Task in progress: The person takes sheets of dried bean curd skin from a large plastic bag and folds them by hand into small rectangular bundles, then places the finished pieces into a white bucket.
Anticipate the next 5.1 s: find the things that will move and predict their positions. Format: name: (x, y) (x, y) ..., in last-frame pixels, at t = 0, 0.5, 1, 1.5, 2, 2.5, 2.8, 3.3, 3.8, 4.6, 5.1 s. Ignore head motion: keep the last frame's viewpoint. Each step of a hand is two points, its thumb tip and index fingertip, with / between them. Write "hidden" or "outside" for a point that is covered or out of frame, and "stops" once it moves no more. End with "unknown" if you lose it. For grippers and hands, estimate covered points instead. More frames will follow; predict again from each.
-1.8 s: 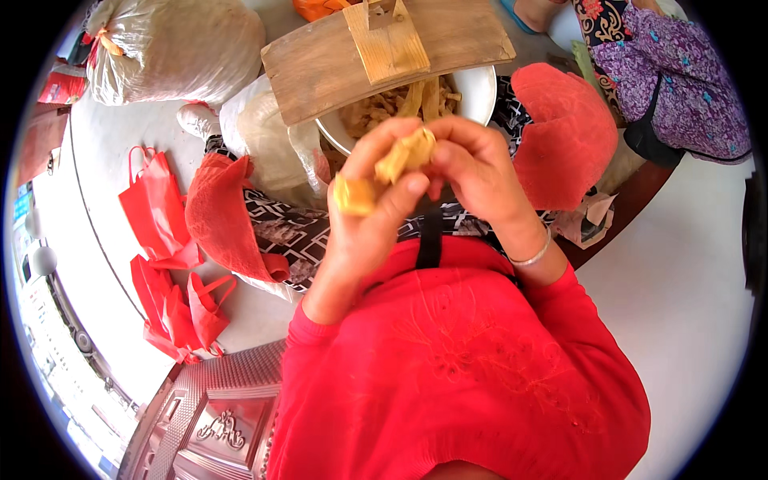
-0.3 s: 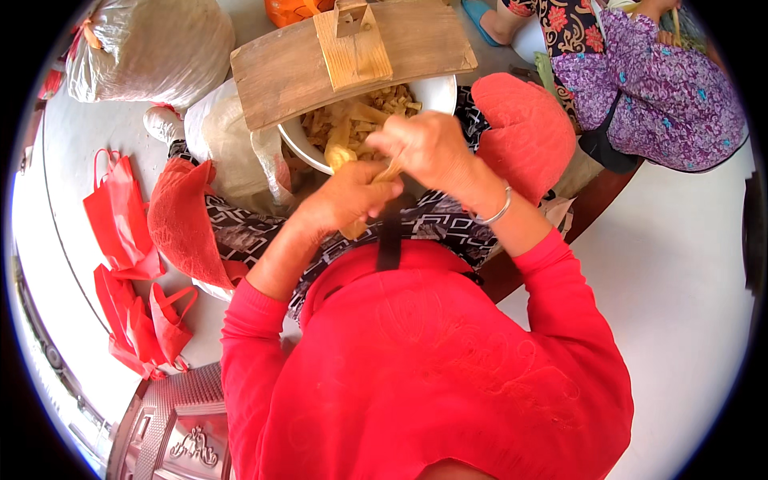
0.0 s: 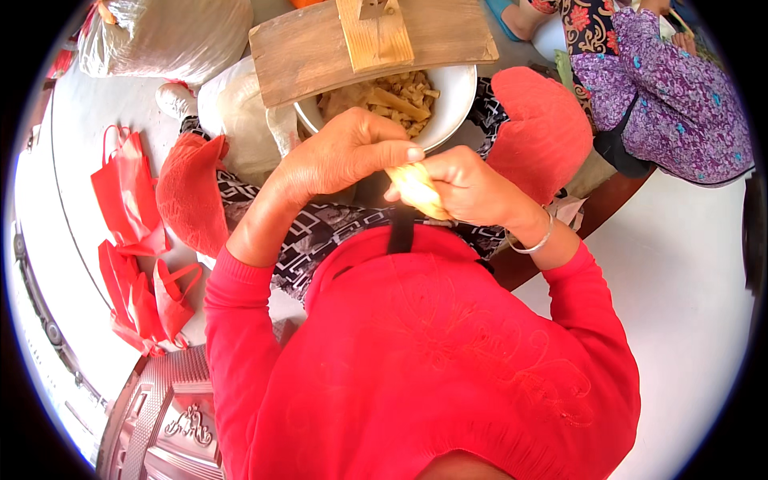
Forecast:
yellow bean curd skin strip: (415, 190) (518, 140) (416, 94) (364, 123) (399, 104) (375, 114) (402, 147) (410, 105) (381, 49) (395, 97) (505, 289)
left hand: (415, 153)/(402, 167) (472, 145)/(490, 141) (414, 120)/(414, 125) (402, 141)/(400, 112) (389, 96)/(406, 108) (385, 131)/(379, 128) (384, 155)/(380, 160) (403, 107)/(401, 124) (362, 49)/(363, 51) (399, 99)/(405, 110) (491, 273)/(464, 230)
right hand: (407, 190)/(398, 204) (486, 143)/(462, 108) (420, 92)/(411, 79) (400, 125)/(386, 126) (405, 97)/(400, 91) (416, 103)/(418, 104) (431, 151)/(445, 155) (421, 103)/(419, 105) (406, 42)/(407, 45) (385, 67)/(404, 75) (501, 348)/(463, 344)

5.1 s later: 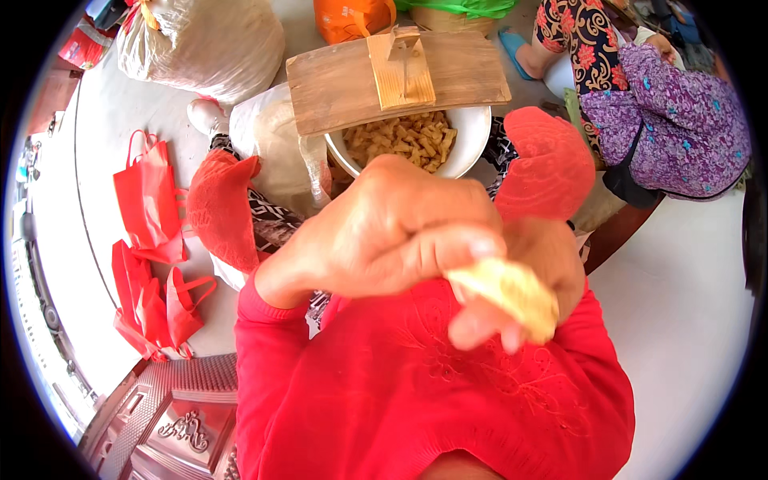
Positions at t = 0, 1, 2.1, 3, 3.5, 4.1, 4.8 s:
yellow bean curd skin strip: (510, 292) (428, 162) (408, 157) (440, 157) (417, 115) (403, 92) (428, 132)
left hand: (499, 271)/(478, 246) (418, 171)/(420, 146) (420, 187)/(413, 190) (428, 169)/(417, 170) (403, 119)/(407, 123) (389, 87)/(387, 87) (415, 132)/(421, 146)
right hand: (508, 344)/(475, 340) (425, 155)/(410, 165) (468, 102)/(456, 98) (436, 163)/(430, 162) (435, 107)/(430, 107) (426, 85)/(426, 84) (436, 97)/(450, 107)

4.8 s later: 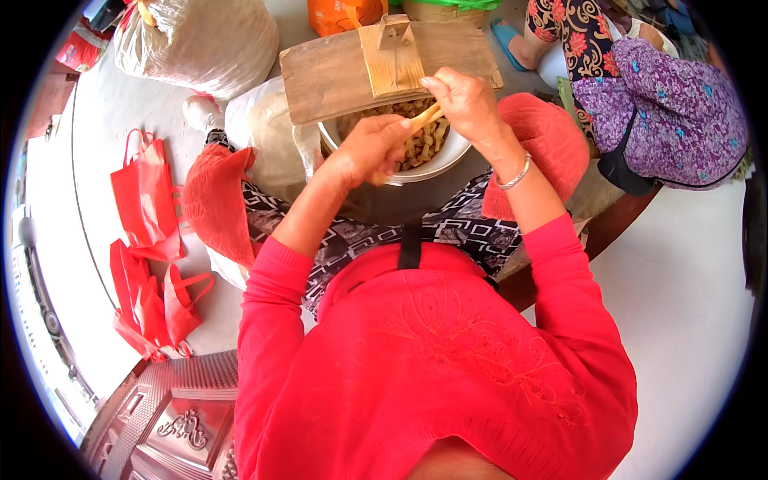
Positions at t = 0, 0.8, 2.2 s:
yellow bean curd skin strip: (420, 119) (413, 123) (409, 142)
left hand: (407, 119)/(413, 133) (421, 142)/(426, 132) (401, 135)/(414, 139)
right hand: (427, 84)/(441, 93) (413, 122)/(405, 105) (414, 130)/(411, 123)

